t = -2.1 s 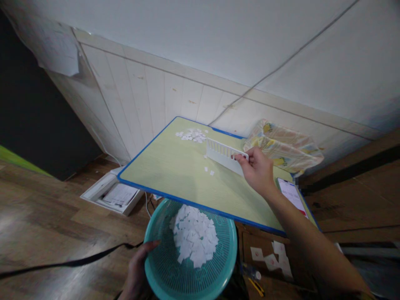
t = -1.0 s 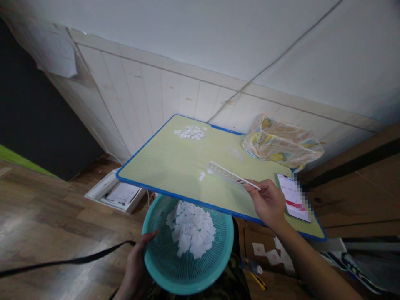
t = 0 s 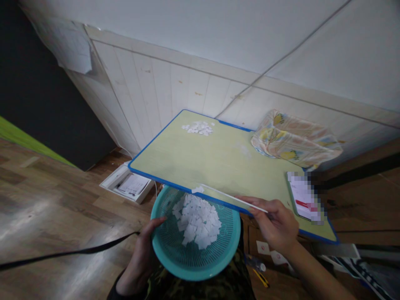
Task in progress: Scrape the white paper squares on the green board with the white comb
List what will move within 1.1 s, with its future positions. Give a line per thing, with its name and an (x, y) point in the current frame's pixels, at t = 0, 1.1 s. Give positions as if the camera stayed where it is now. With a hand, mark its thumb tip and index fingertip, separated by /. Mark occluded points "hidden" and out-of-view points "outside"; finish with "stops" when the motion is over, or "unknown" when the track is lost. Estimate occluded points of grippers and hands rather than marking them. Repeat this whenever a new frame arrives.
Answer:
white slotted comb: (234, 198) (213, 183)
right hand: (251, 211)/(255, 213) (229, 200)/(222, 186)

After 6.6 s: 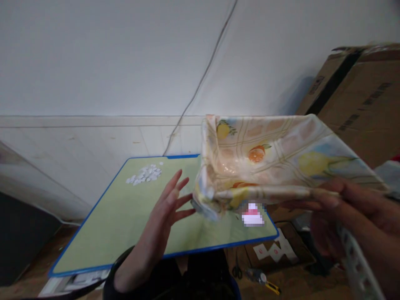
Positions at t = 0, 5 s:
white slotted comb: (358, 262) (205, 241)
fruit-patterned fabric tray: (278, 163) (167, 298)
left hand: (175, 184)/(183, 171) (123, 296)/(134, 282)
right hand: (300, 206)/(290, 210) (214, 246)/(206, 242)

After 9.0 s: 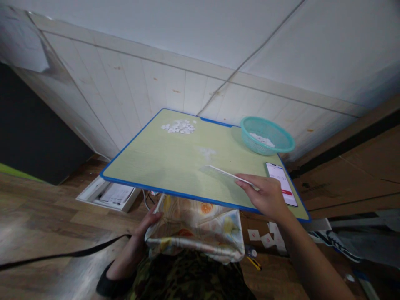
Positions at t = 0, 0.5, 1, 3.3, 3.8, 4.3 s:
white slotted comb: (232, 177) (233, 176) (229, 184) (245, 193) (244, 197) (238, 207)
right hand: (242, 183)/(235, 179) (241, 181)/(235, 177) (239, 190)/(231, 185) (254, 198)/(246, 193) (255, 204)/(245, 198) (258, 213)/(248, 206)

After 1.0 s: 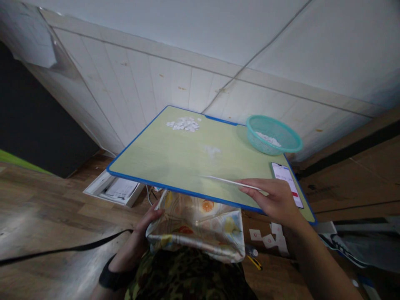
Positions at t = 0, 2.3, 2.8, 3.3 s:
white slotted comb: (234, 183) (250, 193) (249, 197) (242, 207)
right hand: (245, 190)/(236, 184) (259, 199)/(251, 194) (260, 205)/(250, 198) (263, 213)/(254, 206)

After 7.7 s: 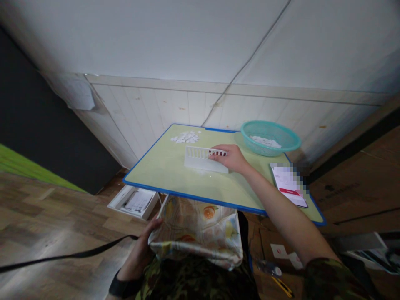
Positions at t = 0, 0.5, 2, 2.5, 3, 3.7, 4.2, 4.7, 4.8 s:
white slotted comb: (206, 159) (208, 155) (204, 159) (206, 159) (208, 164) (232, 184) (231, 183) (230, 187) (227, 192)
bunch of translucent scraps: (204, 172) (204, 173) (204, 168) (205, 169) (205, 175) (213, 181) (211, 181) (204, 185) (201, 187)
right hand: (210, 157)/(210, 152) (212, 153)/(212, 149) (209, 160)/(207, 157) (212, 158)/(211, 156) (213, 167)/(212, 163) (240, 190)/(236, 187) (238, 188)/(232, 185) (236, 193)/(230, 189) (236, 197)/(228, 193)

